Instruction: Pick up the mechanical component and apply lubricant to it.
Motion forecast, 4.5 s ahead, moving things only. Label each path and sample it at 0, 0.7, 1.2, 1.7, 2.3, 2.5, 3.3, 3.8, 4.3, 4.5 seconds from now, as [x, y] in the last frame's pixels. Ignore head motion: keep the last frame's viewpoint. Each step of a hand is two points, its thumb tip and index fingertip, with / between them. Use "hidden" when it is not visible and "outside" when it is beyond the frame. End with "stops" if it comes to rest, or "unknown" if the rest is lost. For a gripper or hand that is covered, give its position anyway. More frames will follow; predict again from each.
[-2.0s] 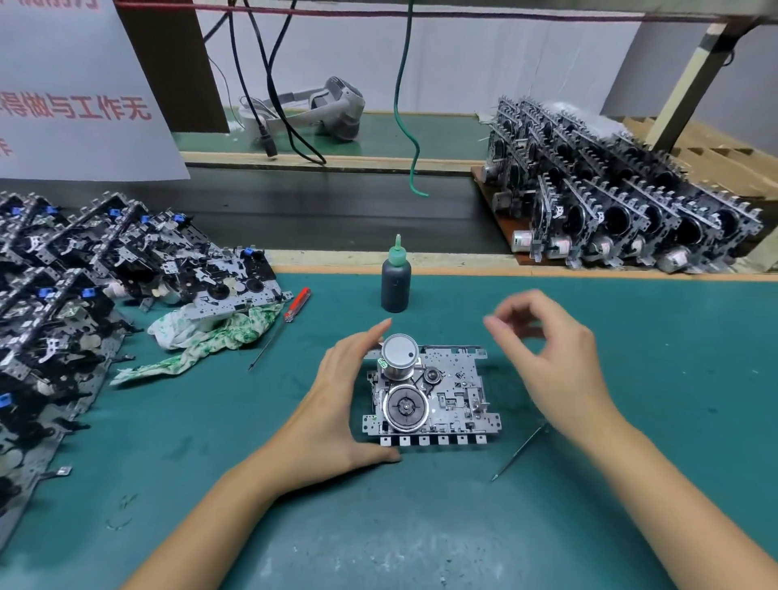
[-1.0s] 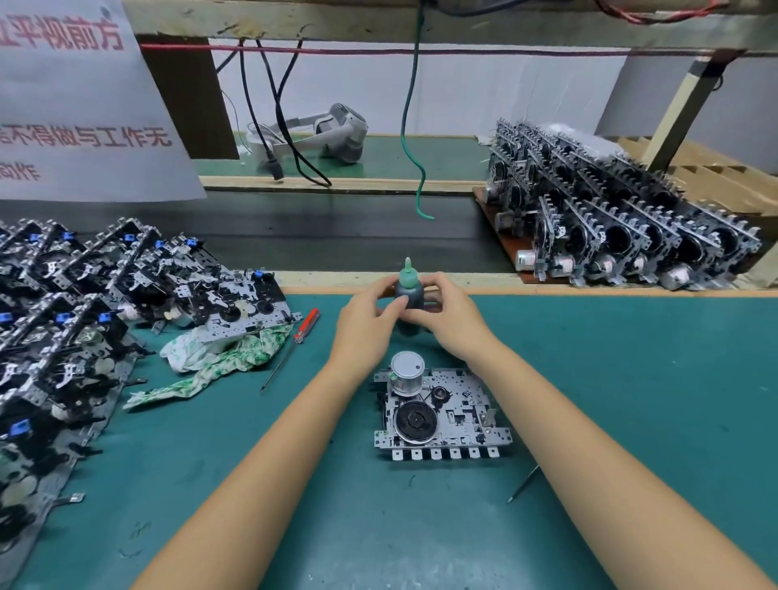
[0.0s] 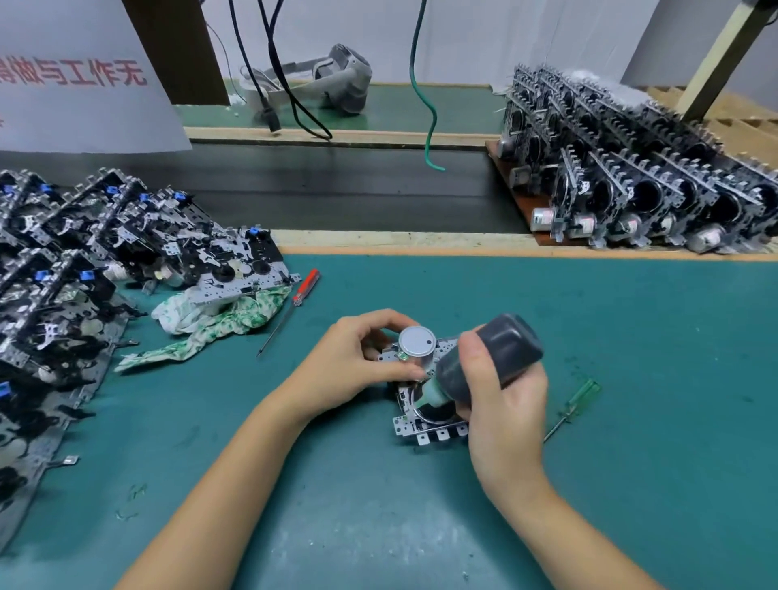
metal cassette mechanism with motor: [438, 387] [434, 391] [437, 391] [462, 421] [465, 421] [464, 421] [451, 330] [425, 344] stops
dark lubricant bottle with green nozzle: [484, 360] [476, 361] [489, 360] [538, 324] [524, 327] [529, 326] [664, 308] [539, 329] stops
left hand: [433, 373]/[428, 340] [429, 374]/[429, 340] [432, 372]/[432, 337] [437, 381]/[455, 348] [441, 385]/[456, 347] [439, 383]/[456, 346] [438, 335]/[472, 339] [447, 342]/[478, 314] [450, 349]/[472, 332] [451, 350]/[477, 336]
right hand: [465, 338]/[455, 359] [459, 336]/[461, 357] [466, 338]/[464, 350] [520, 282]/[525, 310] [498, 288]/[502, 311] [506, 291]/[505, 312] [701, 268]/[668, 297] [552, 298]/[512, 309] [539, 299]/[505, 312] [539, 298]/[507, 310]

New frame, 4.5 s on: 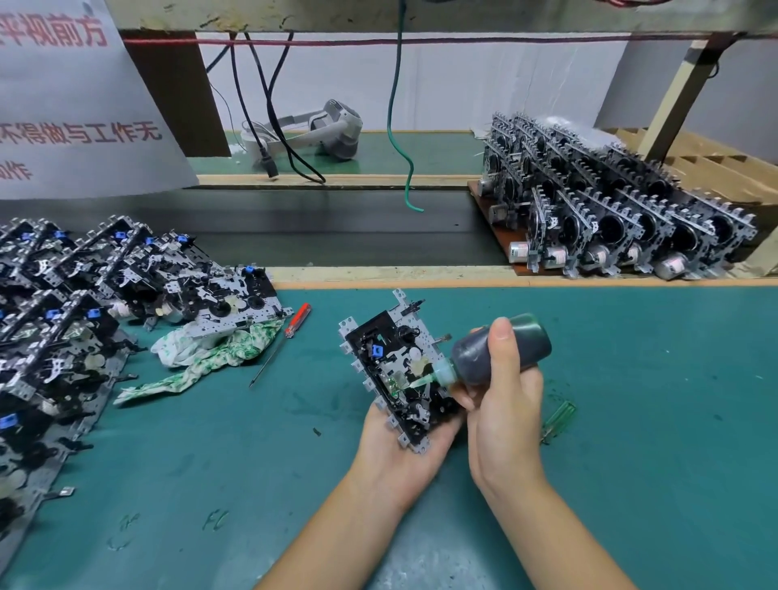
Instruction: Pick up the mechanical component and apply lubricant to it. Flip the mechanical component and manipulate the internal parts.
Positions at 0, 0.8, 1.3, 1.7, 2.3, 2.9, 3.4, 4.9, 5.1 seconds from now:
metal cassette mechanism with motor: [401, 371] [435, 399] [434, 403] [434, 403] [434, 403] [433, 405] [427, 404] [407, 407] [408, 407]
dark lubricant bottle with green nozzle: [494, 352] [535, 337] [505, 336] [406, 326] [350, 331] stops
green-handled screwdriver: [551, 429] [551, 429] [551, 429] [551, 429] [551, 429] [551, 429] [551, 429] [517, 460] [517, 461]
left hand: [428, 374]/[449, 361] [408, 352]/[415, 334] [420, 339]/[417, 345] [417, 305]/[423, 319] [359, 327]/[352, 311] [342, 329]/[351, 363] [364, 323]/[467, 355] [376, 356]/[440, 379] [373, 356]/[442, 377]
right hand: [500, 324]/[477, 336] [544, 309]/[516, 319] [501, 321]/[487, 320] [475, 356]/[435, 286] [434, 456]/[423, 339] [441, 446]/[420, 348] [457, 442]/[389, 427] [441, 409]/[468, 465] [439, 409]/[463, 465]

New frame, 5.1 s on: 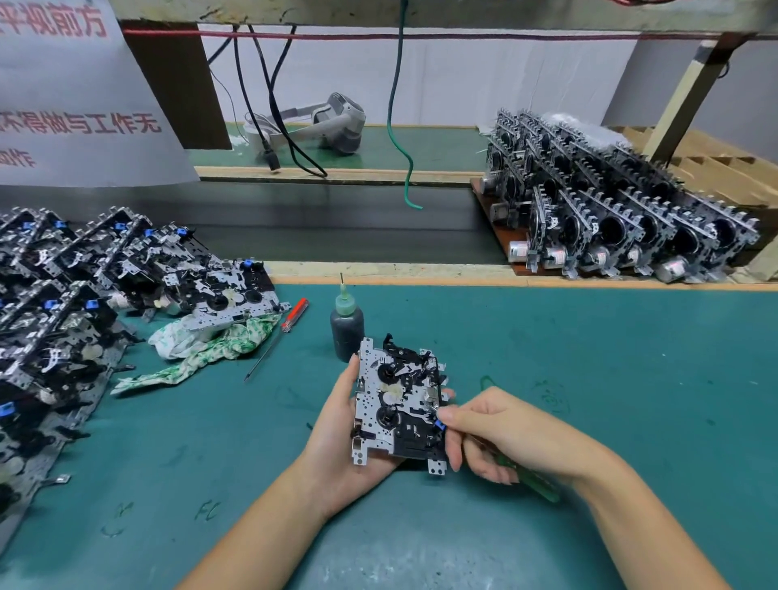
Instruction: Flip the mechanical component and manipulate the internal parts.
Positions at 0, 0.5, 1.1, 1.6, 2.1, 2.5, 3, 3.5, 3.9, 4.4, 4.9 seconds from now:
metal cassette mechanism with motor: [399, 405] [402, 403] [406, 402] [410, 405] [412, 408] [410, 399] [417, 433] [438, 427] [435, 419] stops
green-handled screwdriver: [504, 462] [502, 458] [511, 453] [513, 455] [513, 466] [543, 445] [493, 382] [529, 379] stops
left hand: [367, 353]/[435, 375] [368, 354]/[436, 376] [373, 355]/[433, 376] [374, 353]/[431, 372] [364, 350]/[435, 379] [358, 346]/[429, 373] [412, 373]/[453, 400] [377, 338]/[384, 391] [438, 473]/[364, 460] [436, 477]/[367, 464] [432, 500]/[365, 466]
right hand: [431, 407]/[453, 464] [435, 405]/[459, 460] [433, 405]/[490, 455] [432, 407]/[495, 451] [435, 403]/[477, 470] [483, 381]/[496, 430] [482, 383]/[472, 375] [464, 475]/[510, 455] [464, 458]/[509, 455] [458, 465]/[508, 464] [456, 458]/[506, 463]

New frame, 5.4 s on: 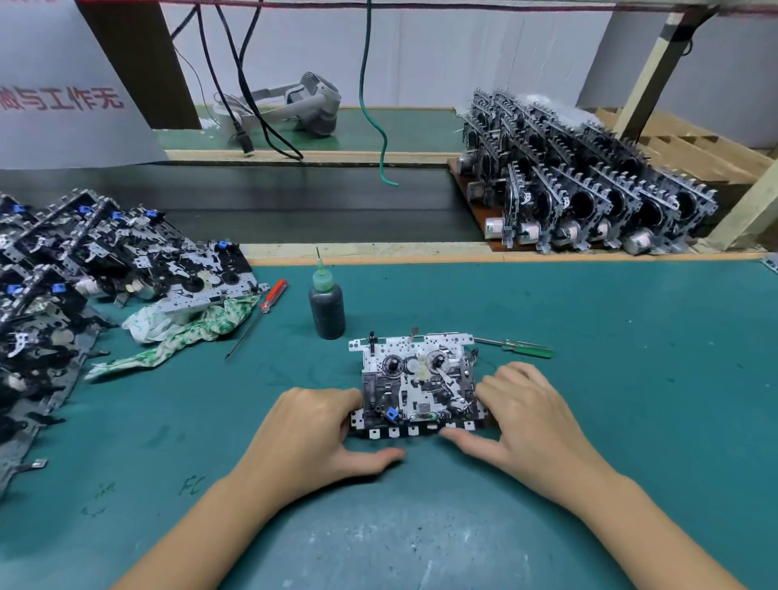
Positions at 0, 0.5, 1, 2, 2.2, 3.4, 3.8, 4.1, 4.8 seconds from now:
metal cassette mechanism with motor: [417, 383] [417, 379] [415, 382] [409, 385] [411, 386] [407, 365] stops
left hand: [401, 453]/[342, 434] [389, 431]/[337, 429] [405, 441]/[345, 440] [411, 448]/[370, 424] [392, 448]/[348, 446] [362, 310]/[332, 393] [363, 314]/[330, 373] [422, 312]/[407, 304] [447, 335]/[448, 337]
right hand: [439, 424]/[492, 418] [436, 420]/[488, 418] [440, 429]/[488, 422] [439, 433]/[483, 422] [439, 432]/[481, 423] [449, 319]/[461, 403] [457, 318]/[474, 393] [424, 379]/[428, 339] [420, 374]/[427, 345]

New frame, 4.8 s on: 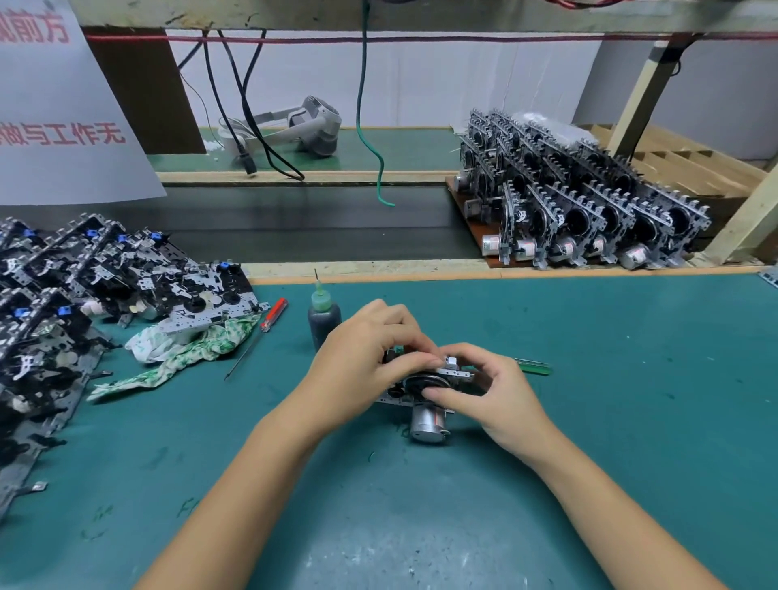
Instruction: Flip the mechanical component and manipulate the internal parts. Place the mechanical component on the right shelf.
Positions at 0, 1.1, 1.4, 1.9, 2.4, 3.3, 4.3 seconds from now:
metal cassette mechanism with motor: [407, 386] [413, 383] [412, 385] [413, 385] [413, 385] [410, 384] [768, 309]
left hand: [443, 354]/[444, 357] [443, 354]/[449, 362] [439, 356]/[446, 364] [443, 356]/[448, 363] [441, 354]/[446, 363] [395, 359]/[401, 347] [766, 255]/[750, 252]
right hand: [417, 393]/[423, 364] [436, 421]/[435, 367] [443, 417]/[444, 378] [461, 410]/[457, 393] [484, 404]/[459, 396] [445, 360]/[468, 373] outside

